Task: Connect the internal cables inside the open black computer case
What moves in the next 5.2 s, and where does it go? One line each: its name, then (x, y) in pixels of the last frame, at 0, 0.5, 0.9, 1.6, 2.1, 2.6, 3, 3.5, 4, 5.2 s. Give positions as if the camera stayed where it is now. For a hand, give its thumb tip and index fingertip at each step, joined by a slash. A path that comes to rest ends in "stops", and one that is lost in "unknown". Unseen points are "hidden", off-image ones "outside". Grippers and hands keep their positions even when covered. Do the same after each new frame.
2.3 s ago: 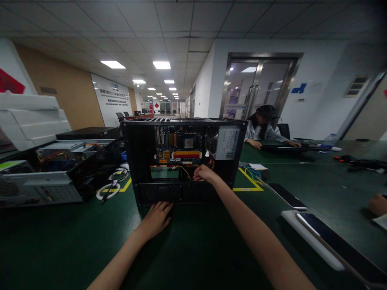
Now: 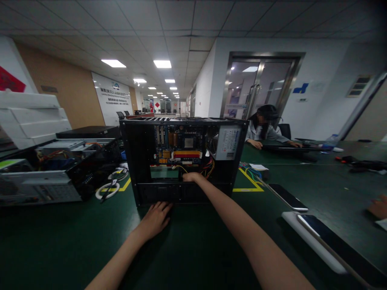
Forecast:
multicolored power cable bundle with connector: (196, 175) (187, 174) (186, 173) (186, 173) (186, 173) (187, 174) (200, 175) (201, 174) (200, 173) (196, 174)
right hand: (186, 186)/(185, 187) (185, 171)/(185, 170) (190, 169)/(189, 168) (190, 167)/(189, 165) (190, 167)/(189, 166) (189, 169)/(188, 169) (200, 169)/(199, 169) (201, 175)/(199, 176) (197, 177)/(196, 180) (184, 186)/(183, 188)

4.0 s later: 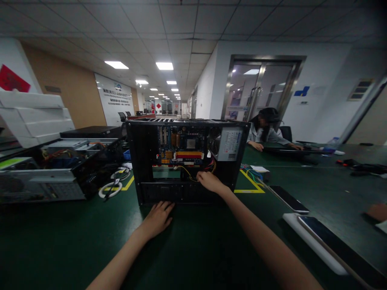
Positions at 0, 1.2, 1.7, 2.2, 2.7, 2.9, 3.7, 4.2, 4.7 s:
multicolored power cable bundle with connector: (202, 174) (197, 174) (193, 175) (190, 175) stops
right hand: (199, 177)/(197, 180) (186, 187)/(185, 189) (184, 183)/(183, 182) (188, 171)/(187, 172) (192, 170)/(191, 169) stops

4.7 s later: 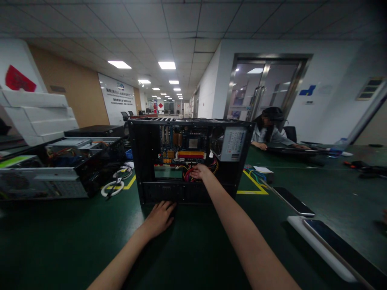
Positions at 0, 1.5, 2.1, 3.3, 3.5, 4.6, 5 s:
multicolored power cable bundle with connector: (190, 174) hidden (205, 175) (201, 174) (199, 174) (191, 175) (191, 174)

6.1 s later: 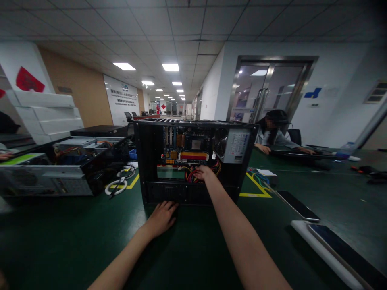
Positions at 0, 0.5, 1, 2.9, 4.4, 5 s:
multicolored power cable bundle with connector: (193, 175) (193, 175) (193, 174) hidden (201, 176) (193, 175)

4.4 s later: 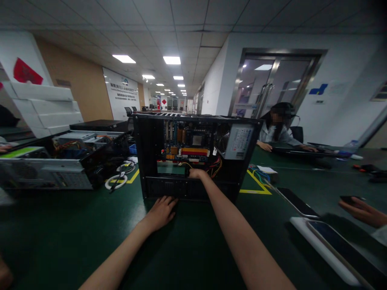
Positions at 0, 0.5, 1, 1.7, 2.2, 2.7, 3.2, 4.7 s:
multicolored power cable bundle with connector: (201, 172) (193, 171) stops
right hand: (188, 181)/(188, 180) (194, 167)/(193, 166) (197, 166)/(196, 165) (196, 164)/(194, 164) stops

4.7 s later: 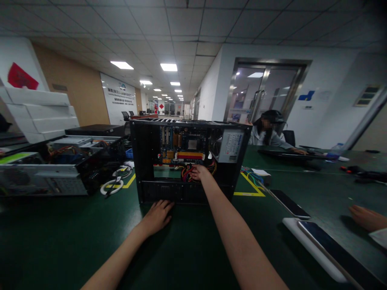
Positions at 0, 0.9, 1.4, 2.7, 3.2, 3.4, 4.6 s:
multicolored power cable bundle with connector: (189, 174) hidden hidden (198, 174) (192, 176) (191, 176) (189, 174)

